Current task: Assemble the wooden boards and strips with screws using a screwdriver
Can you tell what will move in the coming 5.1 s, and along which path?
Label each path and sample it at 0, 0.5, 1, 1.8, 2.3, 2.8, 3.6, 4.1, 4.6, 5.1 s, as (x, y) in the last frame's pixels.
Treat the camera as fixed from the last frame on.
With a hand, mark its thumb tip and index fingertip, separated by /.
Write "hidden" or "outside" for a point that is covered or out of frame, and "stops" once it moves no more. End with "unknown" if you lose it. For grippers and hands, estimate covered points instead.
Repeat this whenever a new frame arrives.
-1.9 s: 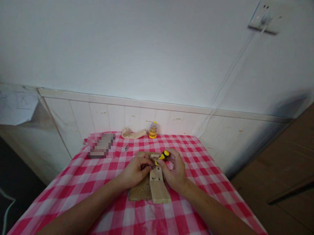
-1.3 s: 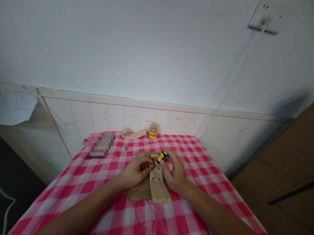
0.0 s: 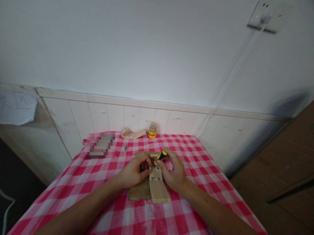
yellow and black screwdriver: (160, 158) (161, 164) (158, 167) (159, 166) (164, 157) (162, 157) (161, 157) (161, 159) (160, 165) (159, 166)
left hand: (152, 171)/(150, 167) (154, 177)/(154, 177) (155, 178)/(156, 179) (155, 177)/(156, 179) (151, 167)/(152, 165) (151, 167)/(154, 168) (151, 167)/(154, 169) (152, 160)/(148, 169) (155, 169)/(152, 174) (154, 177)/(155, 179)
right hand: (160, 160)/(162, 148) (162, 167)/(165, 152) (162, 170)/(159, 155) (156, 168)/(162, 155) (162, 158)/(168, 147) (161, 159)/(165, 147) (159, 157)/(162, 147) (161, 162)/(163, 149) (160, 168)/(163, 153) (161, 168)/(162, 154)

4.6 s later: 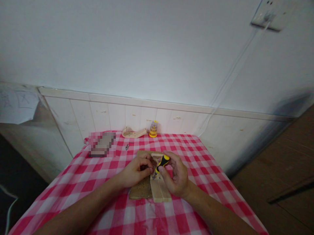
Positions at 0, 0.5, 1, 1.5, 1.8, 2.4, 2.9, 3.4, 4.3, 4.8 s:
yellow and black screwdriver: (161, 164) (160, 165) (161, 165) (163, 163) (165, 156) (161, 158) (162, 157) (161, 158) (160, 166) (159, 167)
left hand: (156, 169)/(153, 174) (155, 176)/(156, 178) (155, 176)/(156, 179) (154, 175)/(154, 176) (151, 165)/(152, 165) (151, 165)/(154, 167) (151, 165)/(155, 167) (151, 165)/(153, 167) (156, 176)/(156, 178) (156, 177)/(158, 178)
right hand: (161, 167)/(164, 153) (162, 168)/(163, 153) (160, 167)/(163, 154) (161, 164)/(166, 153) (163, 157)/(169, 147) (163, 160)/(163, 147) (160, 159)/(164, 148) (160, 160)/(164, 149) (162, 168)/(163, 153) (162, 168)/(161, 154)

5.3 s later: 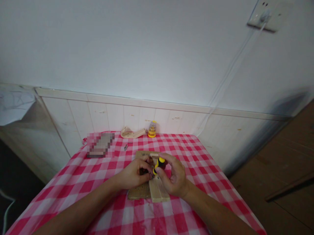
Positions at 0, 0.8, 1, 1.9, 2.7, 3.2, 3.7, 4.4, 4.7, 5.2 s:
yellow and black screwdriver: (158, 166) (165, 157) (162, 157) (161, 160) (161, 158) (160, 157) (160, 158) (164, 158) (162, 164) (161, 167)
left hand: (155, 176)/(155, 179) (152, 171)/(149, 170) (149, 167)/(150, 167) (149, 166)/(153, 167) (149, 166)/(152, 168) (150, 166)/(153, 167) (150, 165)/(153, 169) (152, 173)/(152, 172) (152, 176)/(154, 179) (154, 176)/(155, 181)
right hand: (159, 168)/(160, 155) (164, 158)/(169, 148) (162, 159)/(166, 148) (163, 163)/(166, 152) (160, 160)/(163, 149) (162, 160)/(163, 148) (159, 159)/(162, 149) (162, 160)/(168, 147) (160, 167)/(165, 152) (161, 170)/(162, 154)

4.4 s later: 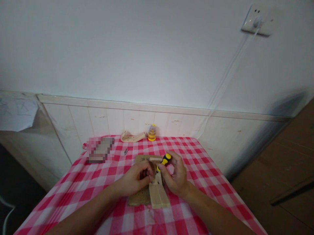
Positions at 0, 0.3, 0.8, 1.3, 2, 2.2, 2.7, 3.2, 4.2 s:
yellow and black screwdriver: (163, 163) (161, 169) (160, 172) (158, 174) (160, 172) (160, 172) (161, 173) (163, 158) (161, 161)
left hand: (152, 178)/(151, 177) (152, 181)/(154, 184) (154, 181)/(155, 186) (155, 182)/(156, 184) (156, 181)/(157, 184) (156, 181)/(157, 184) (155, 180)/(156, 184) (150, 168)/(151, 169) (150, 169)/(153, 174)
right hand: (161, 164)/(167, 151) (159, 172)/(164, 157) (161, 175)/(161, 158) (159, 177)/(158, 165) (155, 175)/(161, 162) (155, 175)/(161, 162) (155, 174)/(159, 161) (165, 160)/(167, 149) (160, 163)/(162, 153)

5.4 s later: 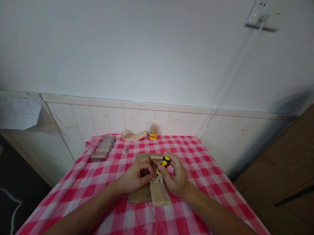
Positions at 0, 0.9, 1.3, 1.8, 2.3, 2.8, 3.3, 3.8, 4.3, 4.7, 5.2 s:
yellow and black screwdriver: (163, 165) (158, 170) (158, 171) (158, 169) (163, 161) (162, 158) (160, 160) (159, 160) (161, 160) (161, 160) (162, 165)
left hand: (154, 176)/(154, 178) (158, 179)/(158, 183) (157, 179)/(159, 183) (157, 178)/(157, 183) (151, 168)/(152, 169) (152, 168)/(155, 171) (152, 167)/(154, 173) (152, 167)/(154, 173) (152, 167)/(154, 173) (152, 167)/(154, 172) (155, 177)/(154, 178)
right hand: (162, 166)/(165, 153) (162, 172)/(157, 159) (160, 171)/(157, 160) (159, 171)/(159, 159) (164, 161)/(168, 149) (163, 159)/(165, 147) (162, 162)/(161, 151) (161, 161)/(161, 151) (159, 161)/(162, 152) (159, 161)/(164, 152) (163, 167)/(166, 154)

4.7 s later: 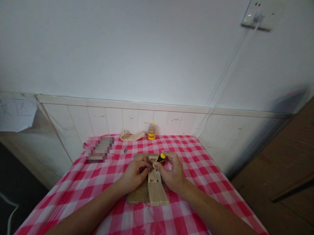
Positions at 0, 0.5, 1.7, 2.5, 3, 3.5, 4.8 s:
yellow and black screwdriver: (159, 160) (160, 165) (158, 167) (161, 161) (159, 160) (159, 158) (157, 168)
left hand: (150, 167)/(152, 172) (153, 177)/(152, 177) (154, 179)/(154, 183) (150, 173)/(151, 171) (150, 171)/(151, 170) (150, 172)/(151, 171) (154, 178)/(155, 180)
right hand: (157, 161)/(161, 151) (161, 166)/(163, 154) (157, 169)/(161, 157) (161, 163)/(166, 152) (160, 161)/(163, 151) (158, 159)/(162, 149) (158, 172)/(158, 157)

